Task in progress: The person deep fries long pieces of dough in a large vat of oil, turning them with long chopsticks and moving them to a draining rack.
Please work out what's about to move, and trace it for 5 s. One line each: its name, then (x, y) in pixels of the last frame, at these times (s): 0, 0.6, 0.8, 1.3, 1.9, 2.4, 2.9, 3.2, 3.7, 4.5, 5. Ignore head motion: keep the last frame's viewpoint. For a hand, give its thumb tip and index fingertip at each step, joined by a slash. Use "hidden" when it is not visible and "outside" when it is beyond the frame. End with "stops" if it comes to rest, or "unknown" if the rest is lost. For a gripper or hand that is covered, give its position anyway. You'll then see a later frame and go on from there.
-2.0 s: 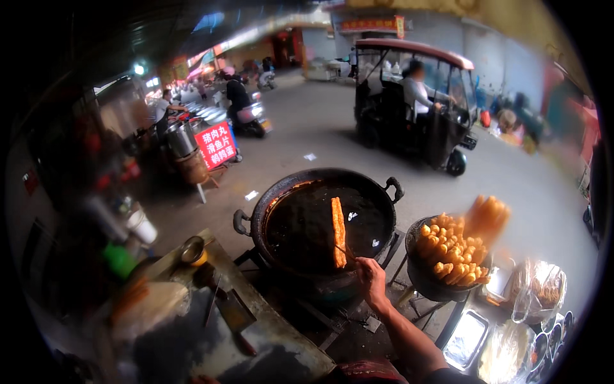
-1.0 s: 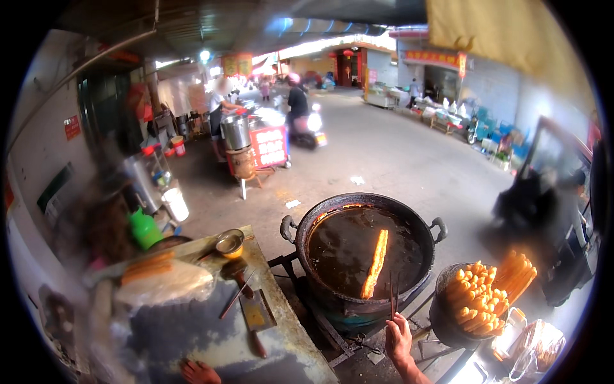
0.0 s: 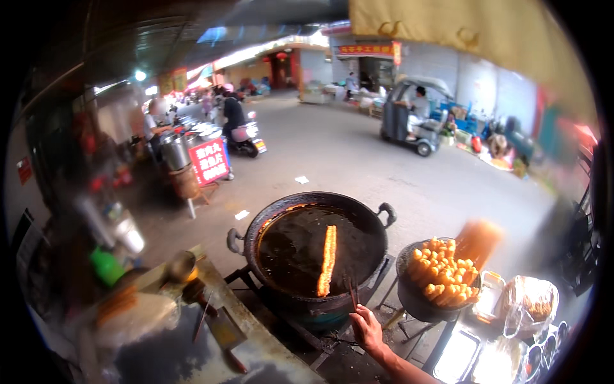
pair of long dark chopsticks: (353, 293) (352, 294) (352, 294) (352, 295) (351, 295) (354, 295) (346, 267) (337, 267) stops
left hand: outside (205, 377)/(197, 374) (207, 374)/(199, 370) (207, 367)/(200, 362) (225, 358)/(219, 351) (189, 383)/(180, 378) outside stops
right hand: (354, 320)/(353, 316) (349, 325)/(349, 315) (350, 325)/(349, 315) (350, 324)/(349, 315) (348, 324)/(347, 312) (357, 318)/(356, 310) (361, 276)/(361, 274) (348, 276)/(347, 274) (349, 278)/(347, 274) (352, 274)/(351, 271) (352, 274)/(351, 271)

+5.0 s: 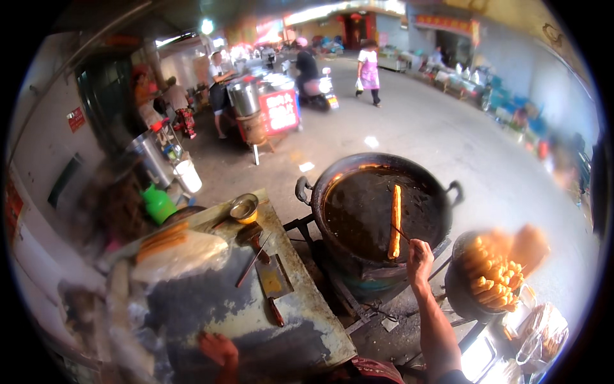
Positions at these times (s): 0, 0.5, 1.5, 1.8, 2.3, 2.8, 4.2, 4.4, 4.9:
pair of long dark chopsticks: (402, 234) (402, 233) (402, 231) (402, 231) (405, 234) (406, 234) (399, 222) (400, 223) (410, 226)
left hand: (216, 336)/(203, 333) (215, 336)/(203, 333) (214, 335)/(203, 331) (217, 336)/(209, 333) (214, 336)/(203, 334) (220, 323)/(212, 320) (215, 333)/(206, 330) stops
right hand: (413, 246)/(413, 243) (412, 245)/(411, 243) (410, 245)/(410, 242) (410, 244)/(409, 241) (410, 246)/(409, 242) (408, 244)/(408, 241) (405, 230)/(405, 227) (408, 231)/(407, 227) (426, 227)/(423, 226)

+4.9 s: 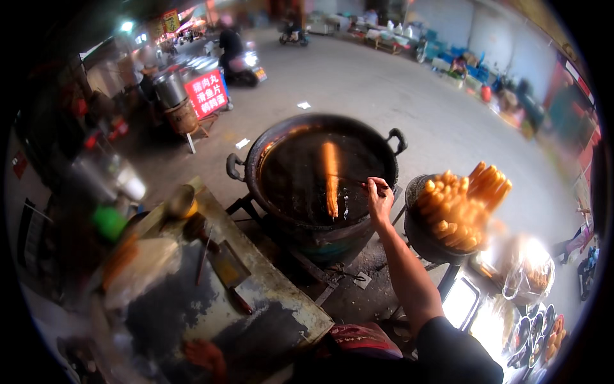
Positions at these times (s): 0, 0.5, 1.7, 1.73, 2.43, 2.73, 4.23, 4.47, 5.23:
pair of long dark chopsticks: (353, 181) (346, 182) (340, 187) (341, 187) (338, 184) (338, 188) (352, 222) (351, 228) (351, 229)
left hand: (197, 341)/(188, 342) (196, 341)/(188, 342) (199, 342)/(188, 343) (199, 342)/(188, 343) (199, 342)/(188, 343) (199, 342)/(186, 342) (200, 343)/(186, 343) (200, 343)/(186, 343) (290, 372)/(285, 369)
right hand: (370, 180)/(368, 180) (355, 188)/(355, 184) (358, 190)/(358, 189) (360, 189)/(360, 188) (353, 191)/(351, 188) (354, 193)/(354, 191) (360, 248)/(355, 243) (358, 260)/(353, 254) (355, 262)/(354, 255)

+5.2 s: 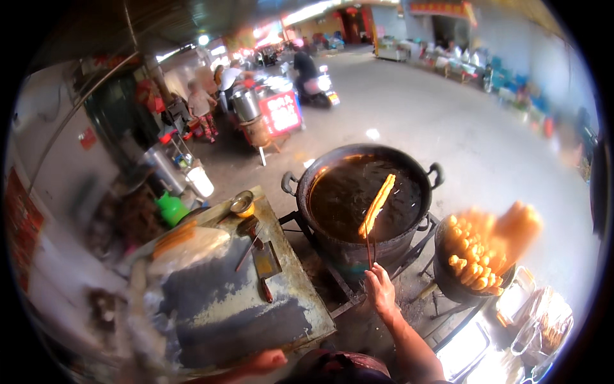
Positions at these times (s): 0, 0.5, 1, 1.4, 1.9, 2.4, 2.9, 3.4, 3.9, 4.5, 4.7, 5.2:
long fried dough stick: (377, 205) (377, 205) (377, 205) (377, 205) (377, 205) (377, 205) (377, 205) (394, 198) (397, 201) (387, 206) stops
pair of long dark chopsticks: (371, 250) (371, 249) (371, 250) (369, 248) (365, 250) (365, 249) (373, 232) (388, 205) (387, 213) stops
thin metal pick with reddish handle: (247, 251) (247, 251) (247, 251) (247, 251) hidden hidden hidden (245, 254) (246, 256) (266, 219) (302, 204) (349, 202)
left hand: (283, 362)/(280, 359) (147, 327)/(142, 325) (127, 321)/(124, 320) (127, 311)/(125, 310) (254, 354)/(255, 356) (248, 267)/(245, 262) (243, 270)/(236, 267) (240, 274)/(239, 270) (246, 268)/(244, 263) (267, 237)/(270, 226) (298, 220)/(293, 219) (349, 197)/(350, 204)
right hand: (369, 280)/(368, 273) (369, 280)/(370, 272) (369, 280)/(369, 273) (366, 279)/(367, 271) (359, 280)/(357, 272) (355, 278)/(357, 263) (363, 250)/(363, 244) (397, 218)/(399, 215) (393, 220)/(394, 218) (397, 226)/(398, 224) (399, 226)/(400, 225) (406, 223)/(405, 223)

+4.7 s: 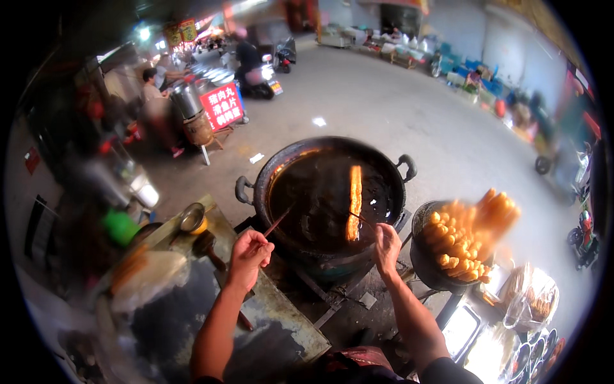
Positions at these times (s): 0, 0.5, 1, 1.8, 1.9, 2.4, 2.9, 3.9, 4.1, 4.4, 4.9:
pair of long dark chopsticks: (363, 220) (367, 218) (369, 210) (354, 213) (353, 212) (356, 214) (359, 214) (359, 210) stops
thin metal pick with reddish handle: (274, 226) (323, 210) (335, 209) (330, 207) (328, 207) (314, 225) (306, 253) stops
left hand: (271, 243)/(263, 242) (321, 203)/(322, 209) (330, 202)/(331, 211) (327, 203)/(328, 208) (326, 204)/(327, 208) (313, 229)/(317, 230) (310, 269)/(313, 264) (301, 274)/(309, 278) stops
right hand: (380, 228)/(379, 226) (387, 224)/(385, 223) (390, 214)/(388, 214) (369, 223)/(368, 220) (367, 224)/(366, 222) (367, 225)/(365, 223) (369, 225)/(368, 222) (372, 223)/(371, 218) stops

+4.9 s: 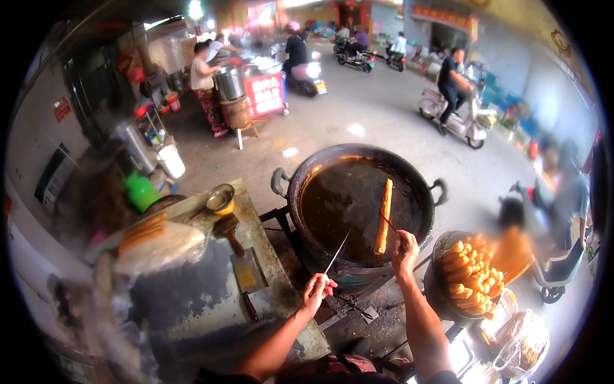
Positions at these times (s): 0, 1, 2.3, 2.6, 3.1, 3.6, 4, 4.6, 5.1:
long fried dough stick: (385, 216) (379, 214) (377, 216) (378, 217) (367, 214) (376, 217) (388, 222) stops
pair of long dark chopsticks: (390, 224) (385, 220) (382, 223) (383, 227) (371, 232) (372, 237) (387, 241) (393, 269) (389, 270)
left hand: (321, 277)/(328, 281) (321, 280)/(326, 283) (319, 279)/(325, 283) (317, 279)/(322, 283) (315, 279)/(322, 284) (308, 276)/(315, 281) (317, 274)/(323, 281) (313, 275)/(320, 279) (311, 273)/(316, 277)
right hand: (400, 237)/(398, 233) (394, 236)/(394, 233) (393, 239)/(393, 236) (391, 239)/(392, 237) (379, 244)/(380, 241) (376, 255)/(377, 247) (383, 266)/(387, 254) (382, 296)/(386, 285) (378, 296)/(384, 286)

